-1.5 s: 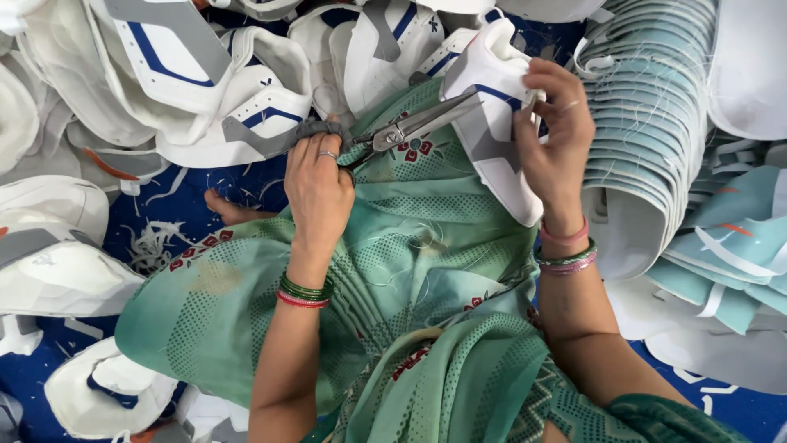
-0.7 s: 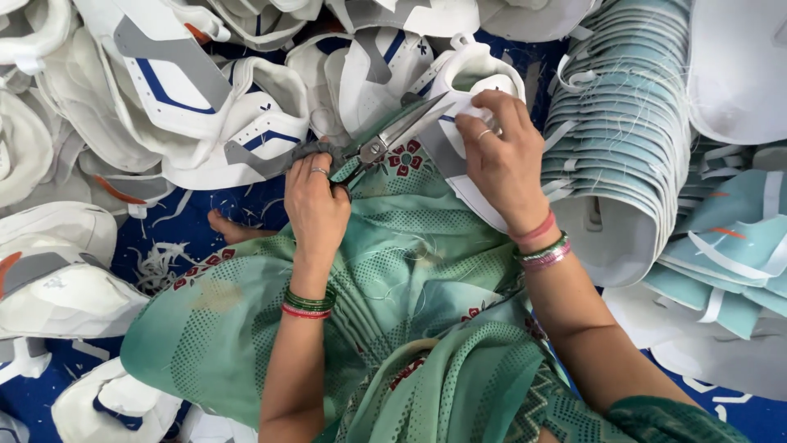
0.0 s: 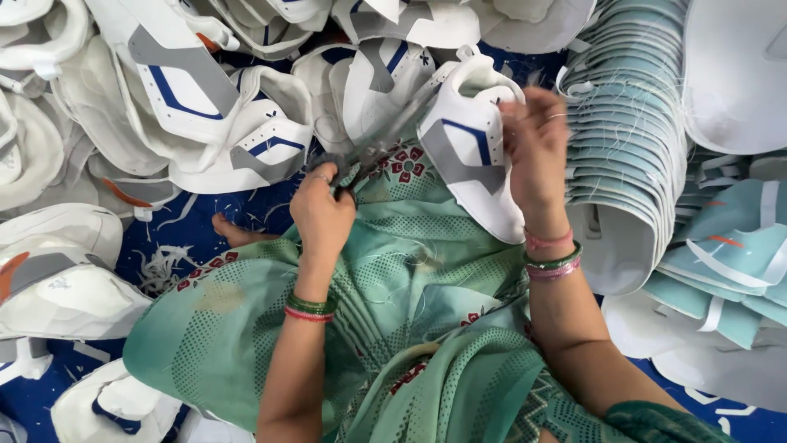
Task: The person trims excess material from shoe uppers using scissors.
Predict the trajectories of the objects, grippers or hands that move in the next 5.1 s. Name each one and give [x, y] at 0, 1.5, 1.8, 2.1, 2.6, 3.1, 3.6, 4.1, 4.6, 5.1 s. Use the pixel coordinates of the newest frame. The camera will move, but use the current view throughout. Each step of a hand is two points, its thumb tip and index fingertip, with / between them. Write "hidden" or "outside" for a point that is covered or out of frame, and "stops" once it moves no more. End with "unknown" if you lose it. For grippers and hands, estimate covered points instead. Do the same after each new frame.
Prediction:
large metal scissors: [373, 150] [387, 203] [392, 205] [394, 204] [360, 197] [382, 200] [380, 212] [356, 173] [381, 132] [380, 135]
white shoe upper with grey and blue panels: [476, 141] [482, 126] [482, 128] [484, 127] [482, 128] [483, 133] [481, 132] [479, 132] [487, 131] [479, 138]
left hand: [342, 187]/[335, 167] [345, 234]/[340, 207] [344, 234]/[342, 206] [346, 227]/[346, 207] [360, 248]/[353, 225] [340, 236]/[335, 206] [334, 244]/[332, 221] [357, 224]/[338, 196] [410, 188]/[397, 178] [408, 191]/[396, 181]
right hand: [535, 103]/[535, 95] [468, 141]/[466, 140] [478, 133]/[476, 137] [469, 142]/[470, 145] [446, 173]/[441, 145] [464, 144]/[466, 146] [462, 146]/[464, 149] [455, 171]/[456, 171] [439, 201]/[436, 181] [498, 117]/[503, 97]

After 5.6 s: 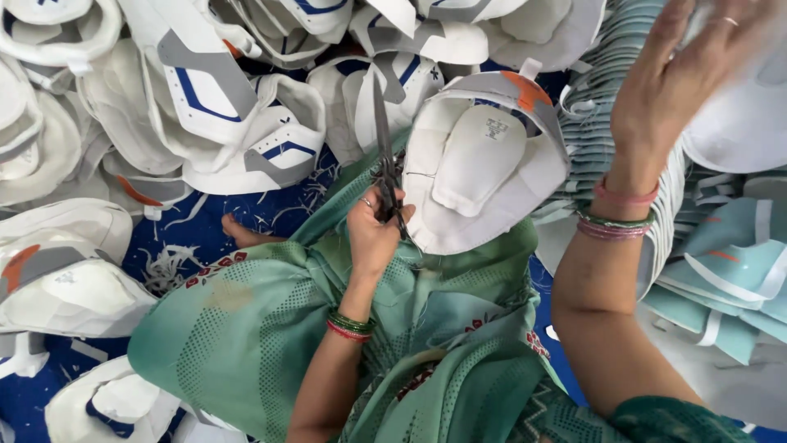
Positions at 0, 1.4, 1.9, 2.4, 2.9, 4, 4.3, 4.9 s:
large metal scissors: [386, 160] hidden [247, 191] [314, 240] [408, 229] [260, 259] [193, 264] [43, 275]
white shoe upper with grey and blue panels: [482, 160] [471, 205] [398, 219] [499, 117] [475, 97] [373, 244] hidden hidden
white shoe upper with grey and blue panels: [268, 145] [268, 145] [268, 145] [268, 145] [268, 145] [268, 145] [268, 145] [289, 180]
right hand: [645, 32]/[678, 5] [508, 151]/[502, 152] [497, 133]/[467, 149] [577, 128]/[540, 102] [530, 167]/[518, 118] [455, 144]/[431, 148] [380, 128]/[374, 119] [338, 204]/[321, 194]

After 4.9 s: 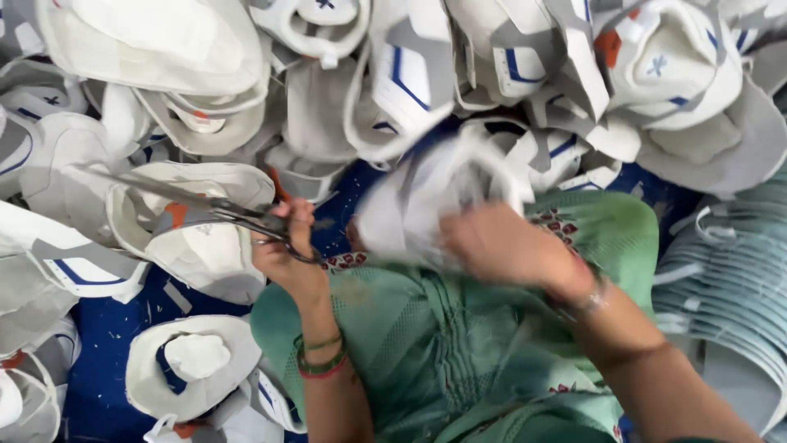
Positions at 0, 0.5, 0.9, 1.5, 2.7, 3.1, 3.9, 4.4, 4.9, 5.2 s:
large metal scissors: [221, 209] [390, 231] [409, 228] [404, 199] [536, 262] [502, 242] [480, 237] [523, 215] [520, 250] [511, 257]
white shoe upper with grey and blue panels: [437, 203] [525, 126] [517, 145] [621, 170] [603, 227] [610, 236] [689, 240] [631, 228] [642, 232] [631, 225]
left hand: [299, 208]/[286, 208] [410, 275]/[404, 260] [411, 279]/[408, 279] [421, 255]/[417, 243] [486, 258]/[494, 246] [467, 262]/[472, 235] [482, 270]/[472, 244] [539, 260]/[530, 245] [503, 282]/[497, 246] [464, 271]/[469, 248]
right hand: [462, 237]/[450, 223] [572, 160]/[561, 151] [571, 195]/[553, 184] [703, 222]/[673, 212] [640, 264]/[637, 262] [717, 262]/[739, 254] [713, 266]/[716, 258] [754, 264]/[770, 257] [610, 246]/[610, 237] [607, 239]/[605, 235]

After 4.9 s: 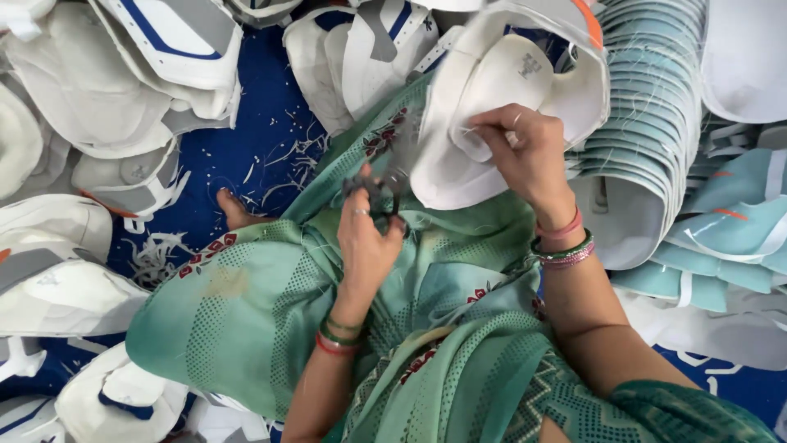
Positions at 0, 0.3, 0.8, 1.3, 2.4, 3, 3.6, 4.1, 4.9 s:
large metal scissors: [396, 172] [394, 181] [409, 202] [368, 161] [284, 186] [289, 200] [318, 223] [316, 200] [320, 190]
white shoe upper with grey and blue panels: [507, 101] [495, 95] [500, 100] [506, 101] [453, 82] [451, 72] [473, 89] [465, 56] [440, 243]
left hand: [394, 213]/[369, 180] [353, 217]/[346, 192] [374, 248]/[363, 216] [372, 213]/[352, 191] [357, 217]/[332, 199] [323, 257]/[308, 231] [323, 281]/[310, 252] [346, 255]/[335, 232] [302, 207]/[326, 202]
right hand: [480, 130]/[475, 122] [476, 123]/[474, 119] [485, 112]/[486, 113] [479, 133]/[480, 133] [540, 116]/[468, 84] [571, 96]/[461, 92] [593, 87]/[479, 86] [579, 59]/[511, 29] [488, 197]/[464, 191]

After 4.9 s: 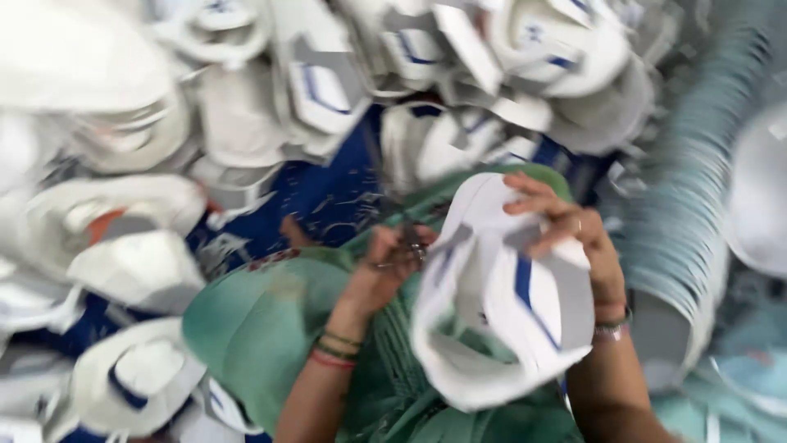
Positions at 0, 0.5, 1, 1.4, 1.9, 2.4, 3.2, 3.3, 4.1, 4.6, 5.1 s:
large metal scissors: [403, 228] outside [96, 239] [135, 229] [283, 186] [368, 170] [188, 336] outside [96, 257] [188, 213] [290, 301]
white shoe upper with grey and blue panels: [498, 293] outside hidden hidden hidden hidden hidden hidden hidden hidden hidden
white shoe upper with grey and blue panels: [133, 265] [133, 265] [148, 306] [253, 179] [403, 171] [432, 166] [183, 231] outside hidden hidden hidden
white shoe upper with grey and blue panels: [111, 203] [111, 203] [111, 203] [111, 203] [111, 203] [111, 203] [111, 203] [111, 203] [169, 224] [181, 261] [354, 162]
left hand: [386, 236]/[403, 239] outside [157, 237]/[135, 267] [218, 246]/[221, 223] [313, 214]/[322, 202] [436, 236]/[438, 213] [162, 334]/[174, 330] outside [117, 286]/[102, 284] [226, 261]/[207, 272] [357, 328]/[339, 300]
right hand: [557, 258]/[538, 249] [478, 196]/[466, 189] [419, 254]/[401, 244] [429, 211]/[407, 184] [510, 189]/[489, 177] [455, 230]/[494, 181] [483, 212]/[468, 197] [489, 212]/[478, 201] [420, 235]/[406, 225] [264, 268]/[257, 257] [427, 125]/[421, 134]

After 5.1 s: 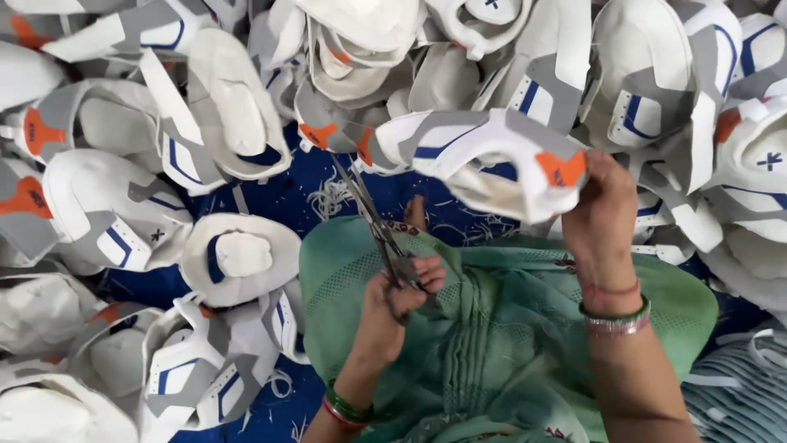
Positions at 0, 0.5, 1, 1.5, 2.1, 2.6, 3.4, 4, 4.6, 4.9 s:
large metal scissors: [382, 234] [358, 179] [560, 274] [567, 268] [548, 288] [563, 297] [555, 308] [555, 307] [573, 323] [536, 270]
white shoe upper with grey and blue panels: [492, 158] [637, 151] [635, 343] [639, 329] [667, 332] [671, 335] [670, 332] [672, 333] [662, 329] [666, 328]
left hand: [422, 291]/[420, 260] [386, 214]/[384, 204] [571, 322]/[560, 298] [567, 319]/[558, 307] [510, 306]/[523, 280] [514, 275]/[533, 262] [507, 290]/[527, 275] [508, 289]/[532, 273] [531, 293]/[545, 287] [494, 280]/[507, 259]
right hand: [595, 161]/[585, 165] [735, 178]/[704, 157] [742, 329]/[736, 328] [709, 353]/[729, 348] [666, 335]/[662, 332] [660, 336]/[660, 341] [644, 372]/[655, 365] [633, 370]/[645, 365] [706, 391]/[703, 392] [650, 352]/[686, 352]

